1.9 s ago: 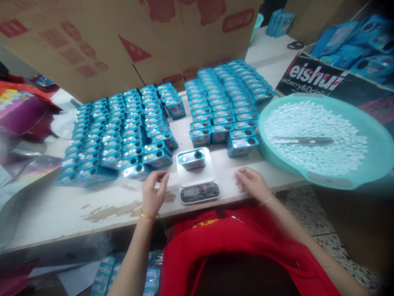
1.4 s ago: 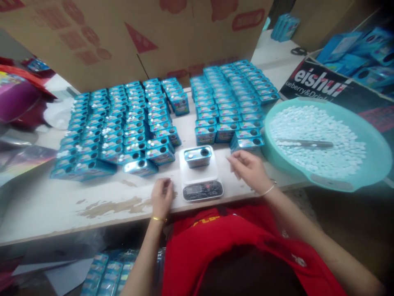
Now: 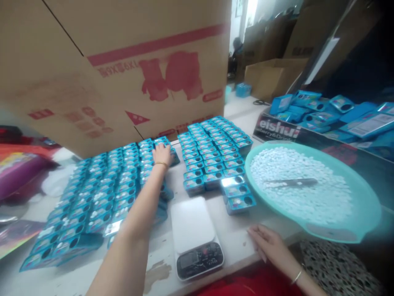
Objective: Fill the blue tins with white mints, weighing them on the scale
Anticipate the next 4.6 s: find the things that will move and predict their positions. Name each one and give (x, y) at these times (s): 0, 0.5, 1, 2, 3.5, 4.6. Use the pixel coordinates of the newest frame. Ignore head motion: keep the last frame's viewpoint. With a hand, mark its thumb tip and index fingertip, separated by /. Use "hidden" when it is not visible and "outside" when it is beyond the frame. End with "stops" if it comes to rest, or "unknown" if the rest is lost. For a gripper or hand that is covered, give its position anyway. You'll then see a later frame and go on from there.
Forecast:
blue tin: (172, 156) (173, 158) (185, 205) (187, 221) stops
left hand: (173, 154)/(171, 149) (174, 154)/(176, 155) (183, 213)/(182, 200) (163, 249)/(161, 246) (168, 240)/(166, 229) (165, 259)/(165, 254)
right hand: (249, 230)/(251, 240) (249, 229)/(252, 239) (250, 232)/(254, 240) (217, 223)/(223, 227) (293, 197)/(290, 196) (189, 214)/(190, 219)

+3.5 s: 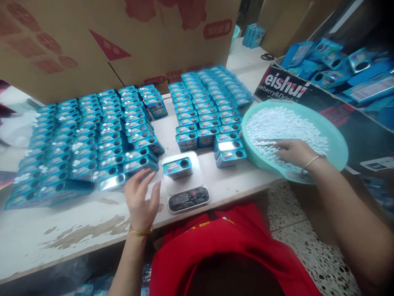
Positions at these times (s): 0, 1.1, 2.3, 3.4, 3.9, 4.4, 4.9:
blue tin: (177, 168) (177, 168) (177, 168) (150, 98) (167, 115) stops
blue tin: (158, 108) (158, 108) (158, 108) (158, 108) (154, 100) (149, 89) (188, 164)
left hand: (158, 184)/(156, 174) (156, 200)/(156, 197) (155, 200)/(156, 197) (159, 106)/(153, 94) (160, 102)/(161, 98) (148, 90)/(146, 91) (188, 167)/(185, 165)
right hand: (277, 152)/(275, 152) (181, 162)/(181, 166) (179, 164)/(183, 162) (296, 145)/(292, 144) unknown

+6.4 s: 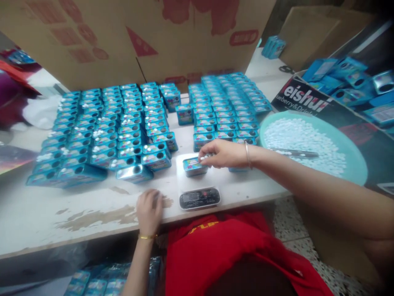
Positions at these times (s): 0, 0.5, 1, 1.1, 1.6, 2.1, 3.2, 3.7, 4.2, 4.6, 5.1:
blue tin: (173, 99) (173, 99) (173, 99) (173, 99) (173, 99) (173, 99) (179, 92) (171, 92) (167, 73) (200, 157) (195, 165)
left hand: (161, 196)/(159, 193) (160, 197)/(160, 194) (161, 196)/(160, 193) (161, 196)/(160, 194) (161, 196)/(160, 194) (162, 196)/(159, 191) (182, 90)/(182, 82) (174, 94)/(174, 91) (168, 73)/(165, 73) (203, 161)/(203, 152) (184, 161)/(180, 156)
right hand: (204, 164)/(200, 165) (207, 147)/(208, 150) (225, 166)/(222, 164) (217, 161)/(215, 158) (203, 155)/(199, 156) (223, 168)/(218, 175) unknown

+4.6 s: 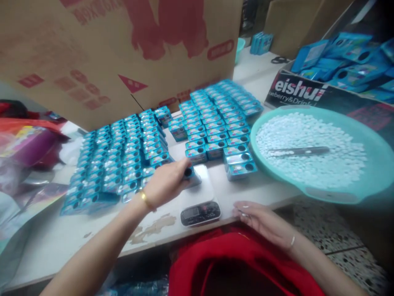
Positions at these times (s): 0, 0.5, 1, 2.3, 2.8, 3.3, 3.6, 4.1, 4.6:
left hand: (190, 180)/(189, 171) (168, 185)/(167, 180) (160, 207)/(160, 201) (164, 196)/(162, 185) (162, 197)/(162, 190) (169, 195)/(171, 187) (170, 193)/(170, 184) (177, 199)/(177, 187) (177, 185)/(177, 171)
right hand: (238, 208)/(236, 206) (237, 216)/(235, 219) (206, 195)/(208, 192) (185, 176)/(183, 171) (225, 200)/(224, 195) (190, 179)/(183, 177) (193, 173)/(185, 168) (235, 200)/(233, 200) (239, 199)/(234, 198)

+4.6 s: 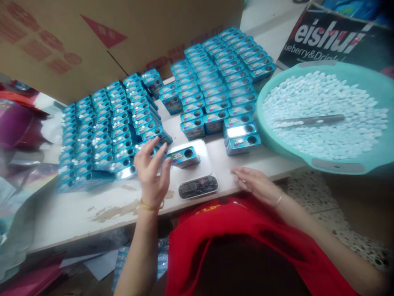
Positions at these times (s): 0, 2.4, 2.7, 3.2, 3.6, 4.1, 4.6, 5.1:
blue tin: (154, 84) (138, 67) (176, 139) (183, 158) stops
left hand: (170, 160)/(169, 145) (134, 72)/(131, 73) (173, 141)/(169, 133) (172, 160)/(170, 151) (159, 186)/(159, 183) stops
right hand: (237, 172)/(232, 172) (232, 172)/(229, 176) (234, 171)/(233, 178) (233, 188)/(237, 194) (205, 161)/(211, 166) (182, 147)/(185, 145) (292, 146)/(294, 145) (263, 128)/(265, 129)

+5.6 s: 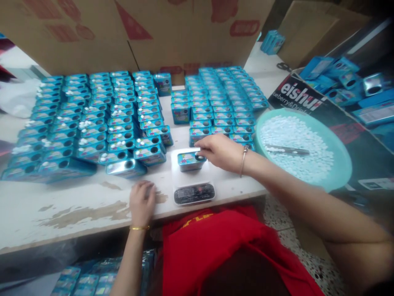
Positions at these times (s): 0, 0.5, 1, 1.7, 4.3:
blue tin: (191, 160) (191, 160) (191, 160) (205, 164) (180, 111)
blue tin: (163, 84) (163, 84) (163, 84) (163, 84) (158, 53)
left hand: (154, 188)/(154, 185) (154, 187)/(154, 185) (189, 166)/(186, 149) (201, 170)/(206, 162) (158, 60)/(156, 51)
right hand: (199, 153)/(196, 156) (225, 163)/(221, 165) (234, 185)/(232, 187) (219, 169)/(216, 171) (224, 171)/(218, 175)

